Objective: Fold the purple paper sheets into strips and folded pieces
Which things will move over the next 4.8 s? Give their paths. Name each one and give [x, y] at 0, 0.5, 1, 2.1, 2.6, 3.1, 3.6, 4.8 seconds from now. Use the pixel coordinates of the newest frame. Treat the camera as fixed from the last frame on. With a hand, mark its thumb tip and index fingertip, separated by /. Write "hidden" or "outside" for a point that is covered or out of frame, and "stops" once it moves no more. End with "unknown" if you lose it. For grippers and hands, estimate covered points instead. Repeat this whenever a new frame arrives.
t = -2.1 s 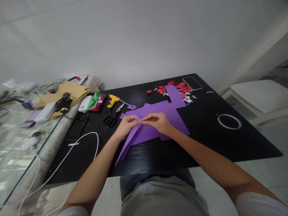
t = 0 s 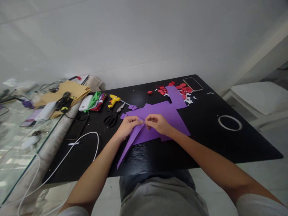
long purple paper strip: [130, 141] [135, 141] [138, 142] [136, 112] [155, 139] [155, 139] [157, 140] [158, 141]
left hand: [144, 122]/[140, 125] [143, 119]/[141, 123] [146, 121]/[143, 125] [121, 109]/[120, 108] [147, 126]/[142, 126] [149, 125]/[142, 125] [150, 125]/[144, 127] [144, 122]/[145, 120]
right hand: [144, 123]/[146, 124] [146, 121]/[147, 121] [145, 122]/[146, 122] [153, 117]/[155, 117] [144, 121]/[144, 117] stops

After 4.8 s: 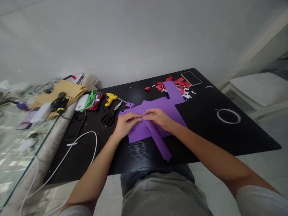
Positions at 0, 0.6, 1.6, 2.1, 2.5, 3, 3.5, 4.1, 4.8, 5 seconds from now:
long purple paper strip: [157, 137] [157, 138] [156, 136] [157, 136] [155, 135] [154, 133] [154, 132] [149, 127] [145, 124] [144, 123]
left hand: [142, 120]/[143, 117] [142, 121]/[143, 119] [137, 115]/[137, 118] [142, 119]/[140, 124] [141, 118]/[138, 123] [140, 116]/[137, 121] [140, 116]/[139, 120] [136, 112]/[134, 117] [142, 119]/[138, 124] [139, 116]/[136, 122]
right hand: [142, 119]/[143, 115] [142, 120]/[142, 117] [142, 120]/[142, 117] [142, 120]/[142, 117] [141, 117]/[143, 118] [141, 116]/[145, 122] [140, 120]/[141, 124] stops

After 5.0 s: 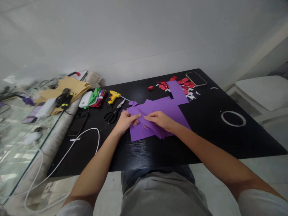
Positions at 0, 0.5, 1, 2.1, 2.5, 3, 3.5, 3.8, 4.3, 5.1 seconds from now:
long purple paper strip: [146, 122] [144, 121] [143, 120] [142, 116] [142, 116] [142, 114] [142, 115] [141, 118] [137, 114] [131, 110]
left hand: [142, 115]/[138, 120] [143, 114]/[139, 120] [145, 116]/[141, 123] [145, 119]/[141, 122] stops

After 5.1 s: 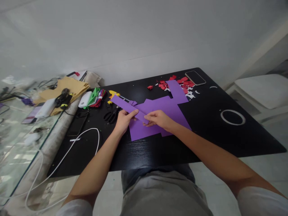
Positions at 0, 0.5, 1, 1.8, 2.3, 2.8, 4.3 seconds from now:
long purple paper strip: [130, 109] [130, 110] [141, 117] [139, 117] [144, 122] [144, 124] [134, 108]
left hand: [139, 110]/[137, 114] [133, 106]/[131, 109] [143, 112]/[140, 116] [136, 108]/[134, 110] [145, 114]/[141, 118] [134, 107]/[134, 110] [140, 110]/[138, 114]

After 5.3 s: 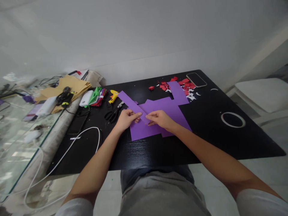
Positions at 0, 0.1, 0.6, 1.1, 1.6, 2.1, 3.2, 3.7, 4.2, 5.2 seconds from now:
long purple paper strip: [134, 107] [134, 107] [133, 106] [137, 112] [122, 106] [132, 110] [135, 109] [133, 112] [133, 116] [149, 124]
left hand: [143, 114]/[139, 117] [143, 114]/[139, 116] [142, 113]/[138, 116] [146, 115]/[144, 117] [132, 105]/[130, 108] [142, 111]/[140, 115] [141, 111]/[139, 113] [137, 107]/[135, 110] [122, 101]/[121, 103] [136, 106]/[139, 108]
right hand: [143, 117]/[145, 118] [143, 117]/[145, 118] [145, 119]/[144, 116] [145, 118]/[145, 119] [145, 118]/[147, 120] [142, 121]/[143, 123] [142, 120]/[145, 121] [141, 122]/[144, 123] [140, 124]/[145, 125] [144, 115]/[140, 117]

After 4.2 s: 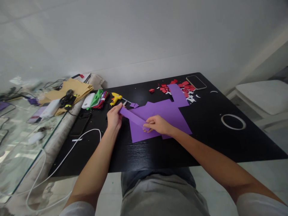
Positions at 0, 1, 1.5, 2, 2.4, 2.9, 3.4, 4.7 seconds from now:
long purple paper strip: [134, 118] [150, 126] [150, 125] [150, 124] [148, 126] [149, 126] [146, 124] [134, 115]
left hand: [123, 103]/[122, 106] [137, 108]/[139, 110] [141, 112]/[139, 114] [141, 112]/[137, 112] [140, 113]/[138, 111] [146, 119]/[145, 116] [144, 115]/[140, 115] [129, 106]/[127, 110]
right hand: [141, 126]/[145, 127] [144, 117]/[140, 120] [144, 116]/[143, 118] [145, 115]/[143, 116] [145, 119]/[145, 113] [146, 118]/[146, 111] [144, 119]/[146, 120] [145, 121]/[147, 121]

